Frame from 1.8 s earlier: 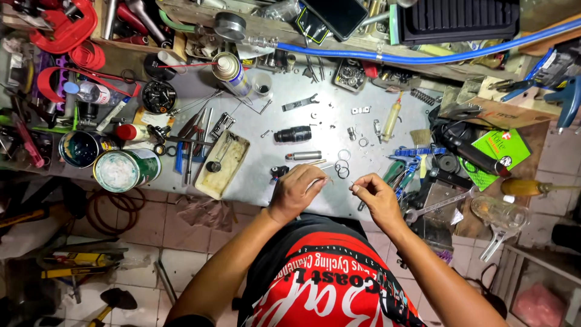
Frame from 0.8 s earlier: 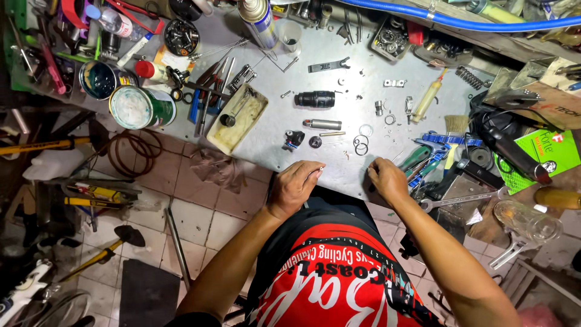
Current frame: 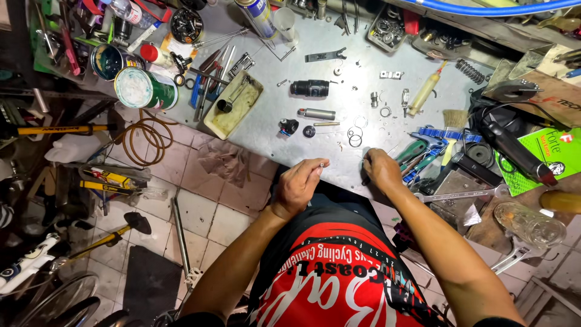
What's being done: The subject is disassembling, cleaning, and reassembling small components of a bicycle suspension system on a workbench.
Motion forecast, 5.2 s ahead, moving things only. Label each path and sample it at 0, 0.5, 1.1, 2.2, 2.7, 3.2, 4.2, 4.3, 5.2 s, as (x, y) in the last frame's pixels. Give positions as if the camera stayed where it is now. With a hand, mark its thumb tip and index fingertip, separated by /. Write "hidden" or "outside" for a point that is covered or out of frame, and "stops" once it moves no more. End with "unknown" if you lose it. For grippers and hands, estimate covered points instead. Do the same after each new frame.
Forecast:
small metal valve part: (323, 164) (336, 165) hidden hidden hidden hidden hidden hidden hidden
left hand: (320, 167)/(327, 162) (333, 167)/(336, 164) (347, 170)/(349, 167) unknown
right hand: (365, 162)/(367, 160) (374, 159)/(378, 154) (357, 225)/(355, 225) (314, 242)/(309, 246) (312, 240)/(308, 242) (313, 237)/(310, 238) (319, 231)/(315, 239) (320, 228)/(317, 240) (366, 226)/(375, 221)

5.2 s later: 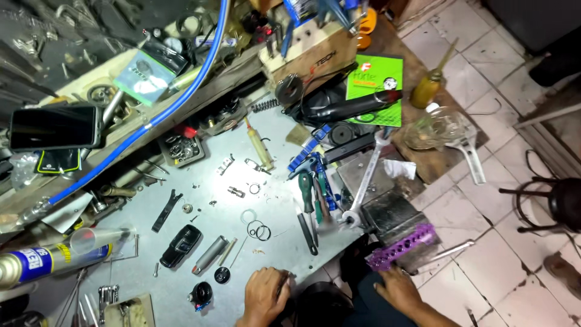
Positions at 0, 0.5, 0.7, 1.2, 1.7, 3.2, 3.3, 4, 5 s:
small metal valve part: hidden hidden hidden (267, 281) (270, 311) hidden (264, 296) (265, 294) hidden
left hand: (287, 280)/(284, 278) (281, 298)/(280, 294) (273, 290)/(271, 286) (265, 284)/(264, 281) (269, 315)/(271, 310) (263, 300)/(264, 294) stops
right hand: (375, 288)/(375, 275) (373, 234)/(375, 220) (365, 239)/(369, 237) (352, 281)/(358, 277) (346, 261)/(351, 248) (347, 258)/(350, 247) (348, 259)/(350, 247) (345, 266)/(349, 257) (349, 266)/(356, 259)

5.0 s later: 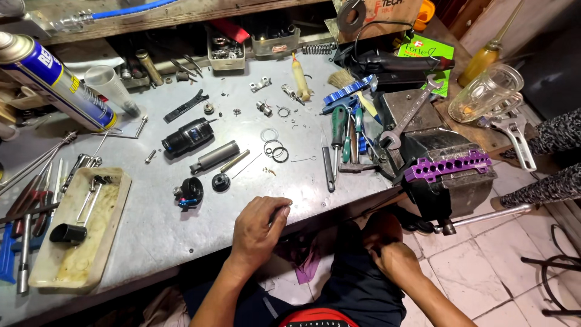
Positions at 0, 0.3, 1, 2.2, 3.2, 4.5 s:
green-handled hook pick: (347, 144) (347, 144) (347, 144) (347, 139) (324, 254) (344, 259)
left hand: (286, 211)/(289, 206) (288, 211)/(290, 206) (285, 209)/(288, 205) (285, 208)/(286, 204) (301, 258)/(306, 250) (309, 256)/(314, 250)
right hand: (370, 255)/(378, 250) (366, 259)/(373, 253) (318, 227)/(319, 219) (343, 144)/(352, 135) (333, 262)/(326, 252) (342, 263)/(338, 257)

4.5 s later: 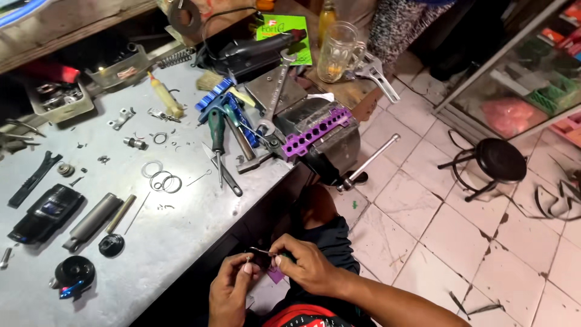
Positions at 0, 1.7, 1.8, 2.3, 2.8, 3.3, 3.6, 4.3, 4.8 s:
small metal valve part: (248, 261) hidden hidden hidden (164, 230) (166, 233) (163, 231) (227, 275) (262, 282)
green-handled hook pick: (274, 255) (260, 236) (253, 230) (242, 179) (219, 152) (221, 165) (223, 173) stops
thin wire needle: (199, 178) (199, 178) (199, 178) (199, 178) (199, 178) (196, 181) (187, 182) (236, 267) (264, 276)
right hand: (276, 259)/(271, 255) (272, 240)/(265, 230) (270, 236)/(262, 224) (259, 174)/(255, 168) (239, 149)/(236, 143) (203, 179)/(205, 171) (208, 184)/(208, 177) (244, 258)/(234, 243) (268, 269)/(270, 262)

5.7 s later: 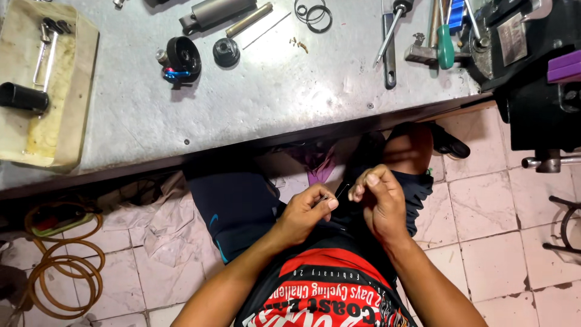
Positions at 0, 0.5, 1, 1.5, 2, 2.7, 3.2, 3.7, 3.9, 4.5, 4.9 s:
small metal valve part: (330, 200) (335, 203) (331, 202) (334, 204) (336, 207) stops
thin wire needle: (343, 190) (340, 199) (341, 198) (340, 202) (342, 205) (341, 206) stops
right hand: (365, 178)/(364, 187) (347, 198)/(346, 197) (352, 203)/(350, 196) (350, 205)/(345, 202) (354, 206)/(348, 202) (352, 206)/(346, 204) (350, 210)/(344, 205) stops

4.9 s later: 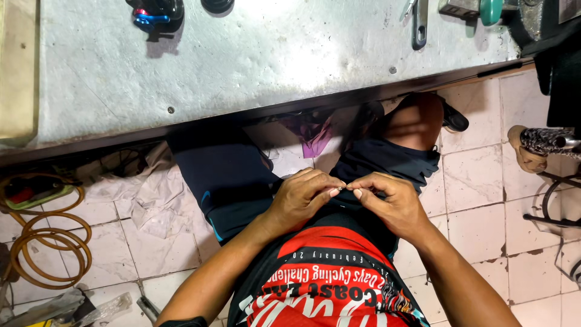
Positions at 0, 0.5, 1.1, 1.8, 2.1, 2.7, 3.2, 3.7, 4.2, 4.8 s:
small metal valve part: (340, 188) (335, 181) (335, 184) (330, 178) (328, 175) (319, 178) (323, 180) (340, 175) (331, 177) (303, 166)
left hand: (338, 190)/(344, 185) (334, 185)/(344, 180) (331, 186)/(339, 180) (326, 181)/(335, 177) (325, 181)/(334, 176) (318, 181)/(328, 175) (321, 182)/(327, 179) (338, 175)/(341, 178) (326, 178)/(337, 171) (305, 175)/(304, 169)
right hand: (355, 190)/(350, 187) (366, 182)/(362, 179) (342, 184)/(341, 179) (358, 166)/(347, 164) (359, 163)/(347, 160) (374, 93)/(362, 48) (381, 143)/(378, 120) (371, 169)/(364, 149) (390, 141)/(389, 121) (351, 163)/(345, 147)

